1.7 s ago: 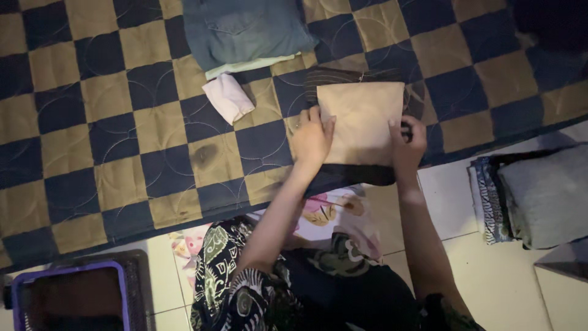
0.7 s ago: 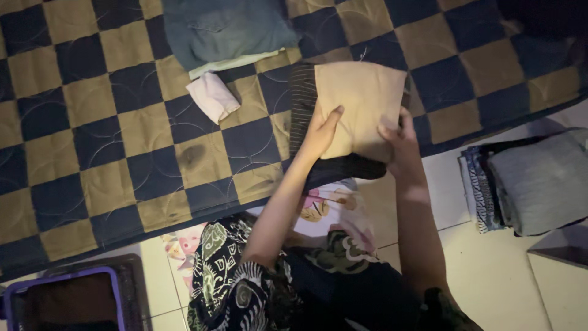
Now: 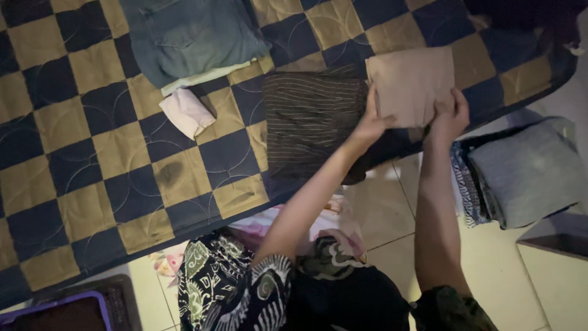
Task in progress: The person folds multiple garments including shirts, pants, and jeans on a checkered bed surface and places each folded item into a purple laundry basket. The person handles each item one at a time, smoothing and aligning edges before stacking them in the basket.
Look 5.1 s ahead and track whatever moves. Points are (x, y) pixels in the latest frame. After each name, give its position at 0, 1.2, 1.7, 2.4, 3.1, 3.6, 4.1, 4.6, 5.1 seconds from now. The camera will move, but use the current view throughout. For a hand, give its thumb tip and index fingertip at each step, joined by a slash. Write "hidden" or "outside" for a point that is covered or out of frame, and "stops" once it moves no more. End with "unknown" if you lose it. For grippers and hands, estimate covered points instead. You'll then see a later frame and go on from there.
folded beige cloth: (412, 87) (405, 98) stops
folded dark pinstriped garment: (314, 124) (312, 126) (306, 130) (307, 133) (307, 133) (307, 133) (313, 136) (311, 135) (266, 129)
left hand: (395, 119)/(376, 82) (291, 126)/(268, 107) (258, 109)/(249, 105) (294, 106)/(273, 77) (285, 156)/(269, 134) (315, 163)/(310, 139) (273, 145)/(265, 131) (287, 134)/(283, 121) (245, 143)/(234, 118)
right hand: (438, 103)/(453, 87) (330, 123)/(335, 112) (337, 114)/(354, 96) (310, 99)/(320, 74) (350, 151)/(363, 133) (317, 162)/(319, 142) (357, 148)/(366, 135) (342, 138)/(351, 133) (303, 134)/(312, 121)

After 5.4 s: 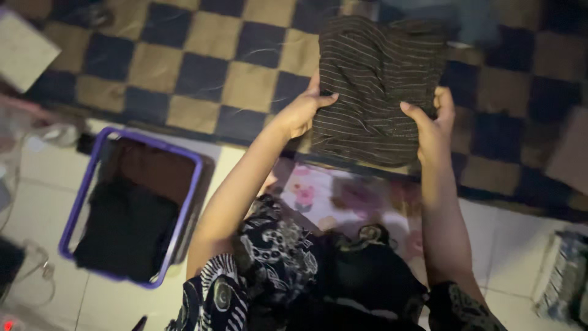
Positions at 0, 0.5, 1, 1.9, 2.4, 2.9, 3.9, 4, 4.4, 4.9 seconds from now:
folded dark pinstriped garment: (377, 90) (187, 87) (134, 141) (140, 156) (149, 162) stops
left hand: (338, 98)/(330, 63) (160, 108)/(140, 87) (137, 176)/(117, 169) (156, 168)/(131, 158) (169, 156)/(150, 147) (170, 160)/(145, 153) (202, 204)/(169, 202) (198, 210)/(171, 206) (162, 189)/(137, 178) (162, 186)/(120, 188)
right hand: (403, 105)/(420, 92) (239, 82)/(244, 58) (176, 121)/(173, 105) (170, 143)/(160, 125) (171, 154)/(153, 141) (171, 157)/(160, 127) (213, 205)/(210, 168) (208, 209)/(203, 177) (160, 189)/(142, 174) (165, 180)/(151, 152)

